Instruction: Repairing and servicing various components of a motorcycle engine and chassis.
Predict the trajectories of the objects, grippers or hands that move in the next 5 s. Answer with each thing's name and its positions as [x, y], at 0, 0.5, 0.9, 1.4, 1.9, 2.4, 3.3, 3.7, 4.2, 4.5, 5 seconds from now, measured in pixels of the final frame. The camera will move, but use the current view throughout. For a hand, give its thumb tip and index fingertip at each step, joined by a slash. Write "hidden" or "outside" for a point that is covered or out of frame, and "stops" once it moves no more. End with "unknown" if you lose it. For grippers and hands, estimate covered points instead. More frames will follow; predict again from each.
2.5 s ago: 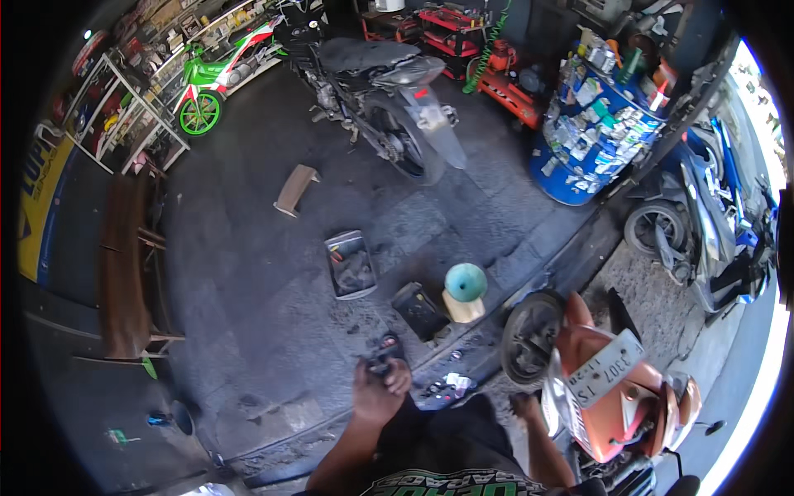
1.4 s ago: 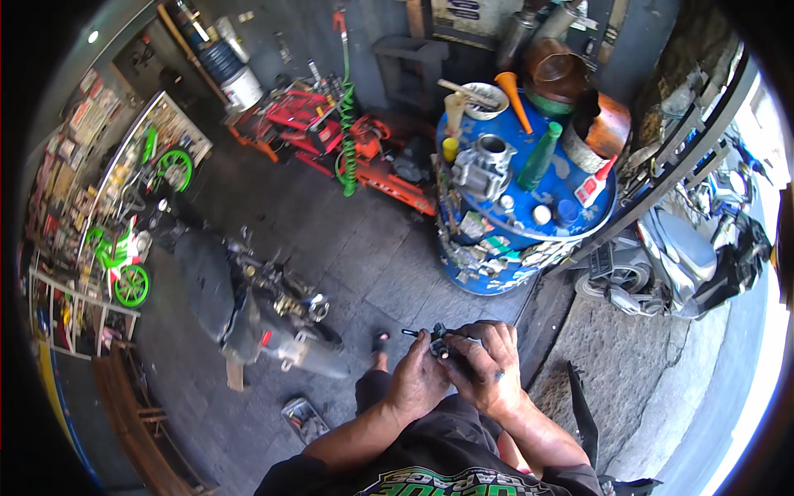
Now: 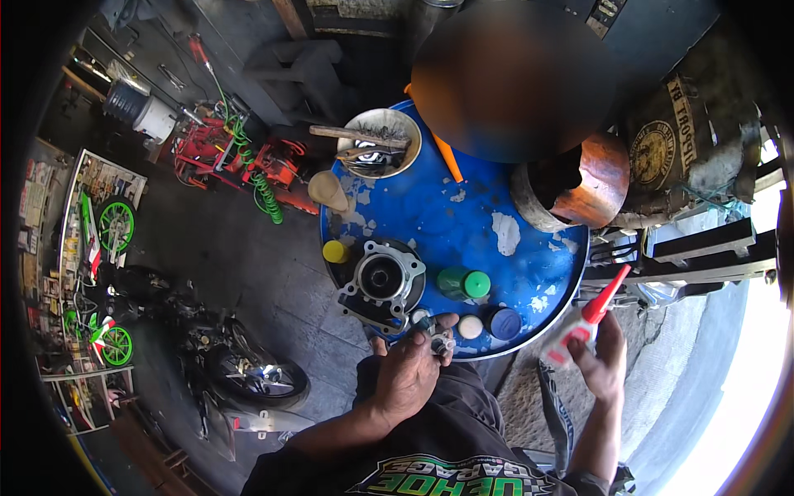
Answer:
small fuel injector assembly with blue connector: [433, 336] [463, 332] [469, 334] [468, 333] [470, 331] [461, 324] [437, 337] [431, 396] outside outside outside
small oil bottle with red nozzle: [581, 330] [549, 399] [539, 393] [535, 393] [534, 393] [571, 296] [533, 286] [533, 286] [533, 286] [533, 286] hidden
left hand: [413, 332]/[446, 316] [464, 337]/[470, 308] [472, 339]/[473, 313] [473, 338]/[474, 311] [471, 335]/[472, 311] [435, 322]/[458, 302] [414, 330]/[436, 306] [438, 385]/[436, 387] outside/[440, 495] outside outside
right hand: [571, 341]/[581, 313] [554, 425]/[563, 394] [547, 422]/[559, 392] [543, 421]/[556, 393] [541, 422]/[555, 393] [562, 310]/[575, 286] [531, 354]/[556, 345] [391, 443]/[397, 445] [308, 446]/[310, 445] [334, 472]/[329, 471] outside

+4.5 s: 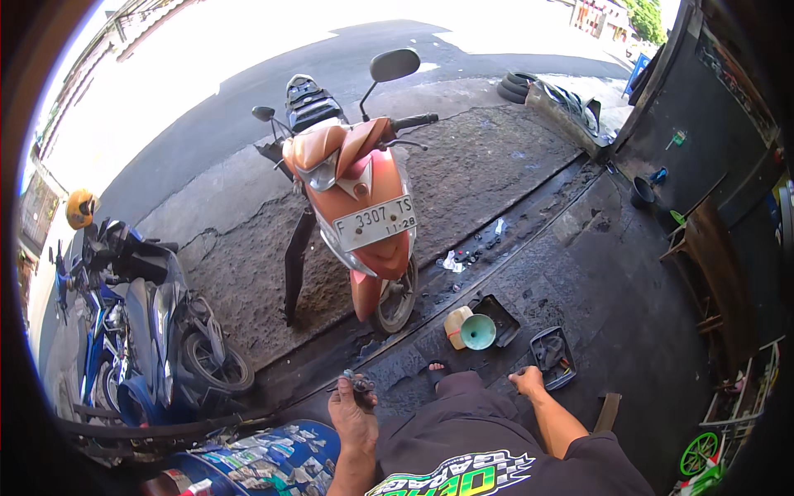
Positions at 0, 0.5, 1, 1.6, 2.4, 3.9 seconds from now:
small fuel injector assembly with blue connector: [360, 384] [426, 280] [506, 168] [454, 105] [355, 142] [345, 165]
left hand: [340, 377]/[356, 378] [413, 262]/[423, 278] [496, 158]/[507, 170] [445, 107]/[454, 107] [355, 139]/[352, 145] [342, 162]/[343, 167]
right hand: [512, 377]/[518, 379] [518, 300]/[518, 313] [542, 179]/[543, 176] [460, 105]/[454, 98] [358, 138]/[358, 144] [349, 161]/[350, 163]

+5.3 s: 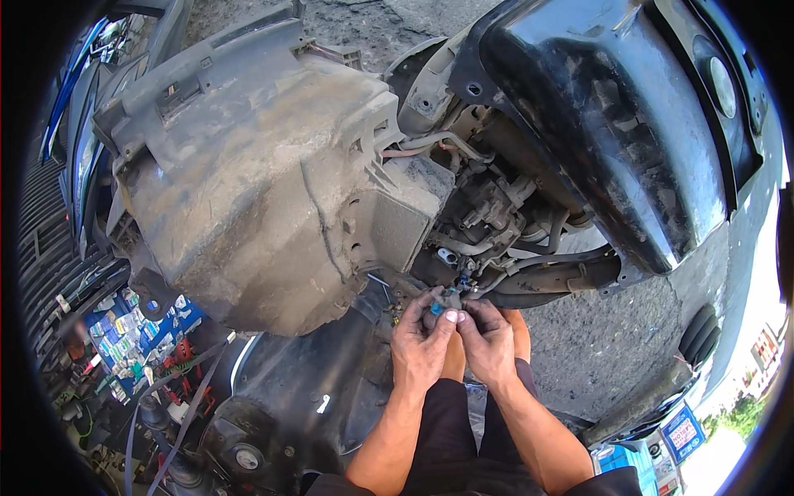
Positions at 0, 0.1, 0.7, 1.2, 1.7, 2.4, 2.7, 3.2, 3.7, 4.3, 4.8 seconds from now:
small fuel injector assembly with blue connector: [447, 303] [446, 308] [464, 343] [465, 328] [454, 298] [449, 287] [448, 285] [446, 276] [449, 272] [464, 267] [468, 268]
left hand: [449, 311]/[437, 294] [453, 319]/[439, 298] [463, 358]/[463, 328] [453, 339]/[451, 320] [446, 300]/[436, 288] [436, 286]/[432, 275] [435, 285]/[433, 272] [435, 276]/[432, 265] [434, 271]/[431, 263] [442, 269]/[440, 262] [445, 267]/[443, 262]
right hand: [455, 319]/[457, 306] [455, 325]/[456, 312] [469, 353]/[475, 327] [469, 347]/[472, 318] [455, 315]/[463, 292] [454, 304]/[466, 279] [450, 302]/[460, 280] [448, 293]/[461, 276] [459, 281]/[474, 270] [481, 277]/[488, 264] [483, 282]/[491, 266]

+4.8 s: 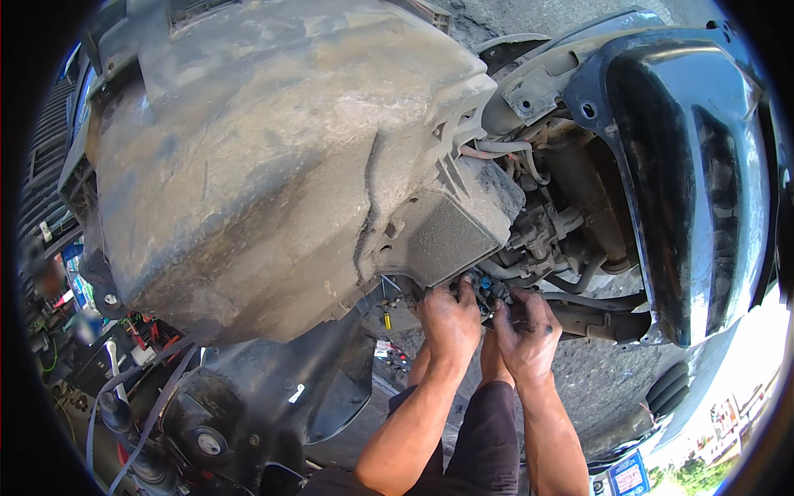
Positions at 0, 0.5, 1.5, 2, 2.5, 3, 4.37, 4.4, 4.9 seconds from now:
small fuel injector assembly with blue connector: [486, 286] [490, 287] [493, 286] [493, 291] [489, 282] [495, 285] [467, 281] [467, 281] [460, 282]
left hand: [462, 279]/[459, 273] [468, 277]/[465, 278] [475, 276]/[473, 281] [472, 275]/[471, 283] [470, 270]/[469, 278] [472, 264]/[470, 281] [455, 263]/[452, 261] [453, 262]/[450, 261] [447, 264]/[446, 261]
right hand: [500, 306]/[513, 291] [497, 300]/[508, 288] [497, 296]/[505, 284] [494, 291]/[508, 289] [495, 289]/[506, 288] [496, 289]/[518, 284] [463, 292]/[468, 286] stops

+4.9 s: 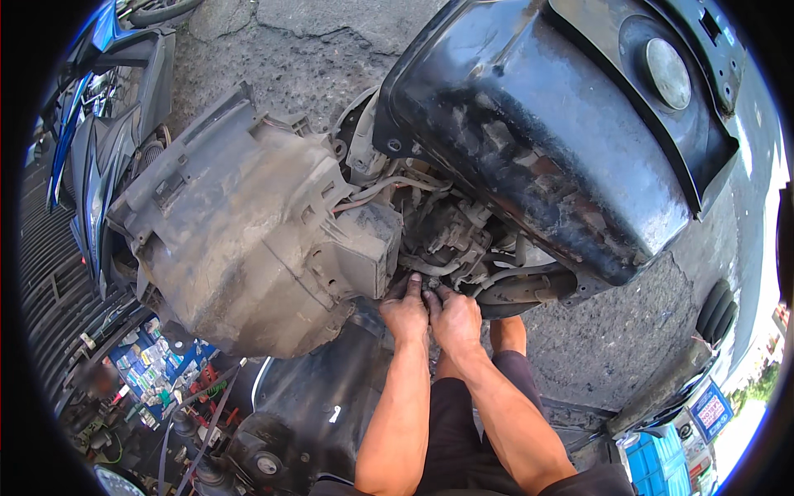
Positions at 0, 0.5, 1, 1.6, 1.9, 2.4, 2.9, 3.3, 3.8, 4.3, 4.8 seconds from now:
small fuel injector assembly with blue connector: [429, 286] [428, 292] [432, 290] [418, 287] [407, 280] [403, 277] [397, 280] [398, 281] [402, 281] [405, 283] [410, 281]
left hand: [415, 275]/[416, 272] [415, 282]/[417, 284] [418, 278]/[419, 278] [407, 273]/[409, 281] [397, 269]/[398, 275] [389, 268]/[395, 277] [387, 271]/[396, 274] [388, 272]/[396, 276] [393, 274]/[397, 283] [397, 272]/[405, 283] [397, 272]/[404, 279]
right hand: [430, 291]/[436, 292] [429, 299]/[439, 302] [430, 298]/[445, 293] [422, 295]/[436, 295] [411, 289]/[425, 288] [408, 287]/[419, 280] [405, 292]/[414, 286] [409, 289]/[419, 286] [408, 291]/[416, 288] [411, 290]/[424, 284] [416, 290]/[423, 284]

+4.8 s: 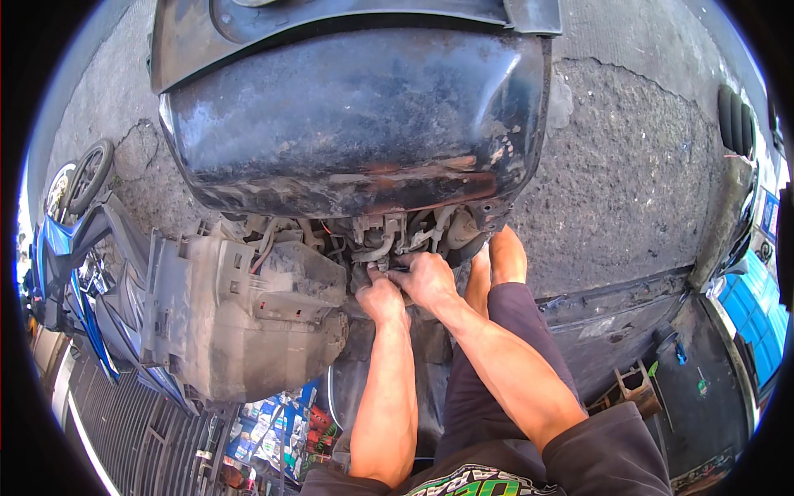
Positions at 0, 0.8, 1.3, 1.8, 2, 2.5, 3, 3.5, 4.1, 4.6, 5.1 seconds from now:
small fuel injector assembly with blue connector: [383, 265] [392, 257] [410, 267] hidden hidden hidden hidden hidden hidden hidden hidden
left hand: [368, 264]/[380, 265] [375, 257]/[382, 254] [384, 263]/[383, 258] [366, 207]/[355, 192] [354, 211]/[341, 193] [341, 190]/[339, 180] [347, 184]/[348, 188] [353, 194]/[341, 192] [360, 213]/[349, 208] [372, 208]/[352, 202] [384, 226]/[371, 222]
right hand: [389, 272]/[398, 261] [392, 266]/[405, 253] [435, 267]/[440, 250] [476, 279]/[478, 266] [487, 277]/[487, 267] [489, 278]/[491, 269] [496, 272]/[494, 265] [501, 269]/[500, 263] [515, 267]/[511, 264] [512, 265]/[509, 261] [508, 261]/[509, 264]

